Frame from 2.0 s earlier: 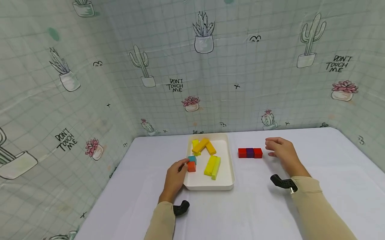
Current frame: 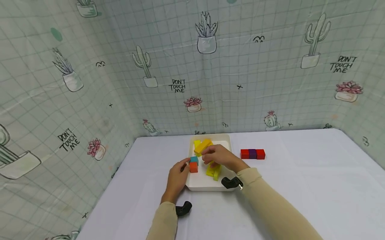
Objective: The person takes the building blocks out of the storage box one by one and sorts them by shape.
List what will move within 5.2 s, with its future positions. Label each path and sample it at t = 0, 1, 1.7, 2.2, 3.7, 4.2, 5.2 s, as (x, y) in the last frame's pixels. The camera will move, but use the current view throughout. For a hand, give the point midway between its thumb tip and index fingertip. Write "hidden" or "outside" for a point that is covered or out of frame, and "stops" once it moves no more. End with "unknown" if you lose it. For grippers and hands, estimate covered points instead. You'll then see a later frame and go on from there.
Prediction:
orange cube block: (194, 168) (193, 168) (193, 171) (194, 171) (208, 159) (216, 154) (236, 149)
right hand: (203, 155) (198, 165) (197, 169) (198, 170) (211, 158) (219, 151) (238, 144)

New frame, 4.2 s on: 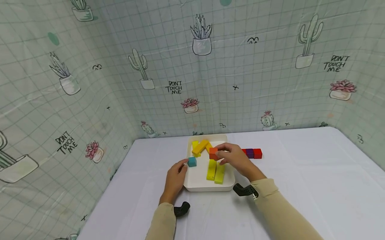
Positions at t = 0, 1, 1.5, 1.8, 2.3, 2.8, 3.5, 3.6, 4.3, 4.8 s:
orange cube block: (214, 154) (233, 149) (247, 146) (258, 145) (267, 149) (266, 152) stops
right hand: (216, 151) (235, 144) (248, 141) (259, 140) (267, 144) (266, 148) (267, 149) (267, 149) (253, 141) (218, 147)

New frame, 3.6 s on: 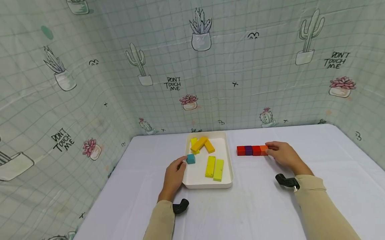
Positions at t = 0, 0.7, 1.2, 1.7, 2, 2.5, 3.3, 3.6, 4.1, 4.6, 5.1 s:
teal cube block: (191, 159) (191, 159) (191, 159) (191, 159) (191, 159) (191, 159) (190, 159) (193, 156) (204, 150) (220, 148) (240, 145)
right hand: (266, 147) (253, 138) (217, 145) (202, 151) (196, 153) (194, 154) (194, 158) (197, 155) (207, 148) (222, 145) (242, 141)

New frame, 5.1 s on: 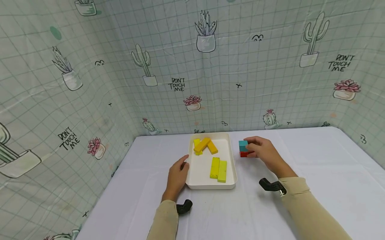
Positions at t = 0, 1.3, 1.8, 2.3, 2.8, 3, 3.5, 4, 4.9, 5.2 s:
teal cube block: (244, 146) (276, 147) (277, 151) stops
right hand: (246, 142) (280, 142) (279, 146) (279, 147) (276, 138) (259, 142) (229, 148) (216, 157) (213, 165) (212, 165)

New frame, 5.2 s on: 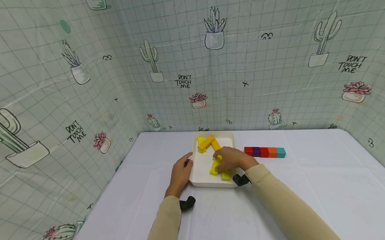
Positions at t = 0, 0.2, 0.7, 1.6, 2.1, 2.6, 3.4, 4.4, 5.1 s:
yellow rectangular block: (215, 165) (214, 165) (215, 165) (222, 155) (233, 154) (248, 158) (250, 168) (253, 170) (254, 176)
right hand: (216, 163) (214, 164) (214, 165) (221, 154) (233, 153) (248, 157) (250, 167) (251, 170) (234, 157)

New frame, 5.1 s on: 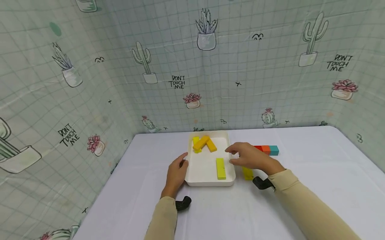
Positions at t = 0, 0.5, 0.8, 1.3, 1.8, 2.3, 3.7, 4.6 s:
lemon-yellow rectangular block: (221, 169) (221, 169) (220, 169) (220, 169) (219, 169) (218, 163) (215, 155) (221, 155)
right hand: (229, 156) (220, 161) (220, 167) (220, 171) (218, 170) (216, 164) (215, 153) (222, 152)

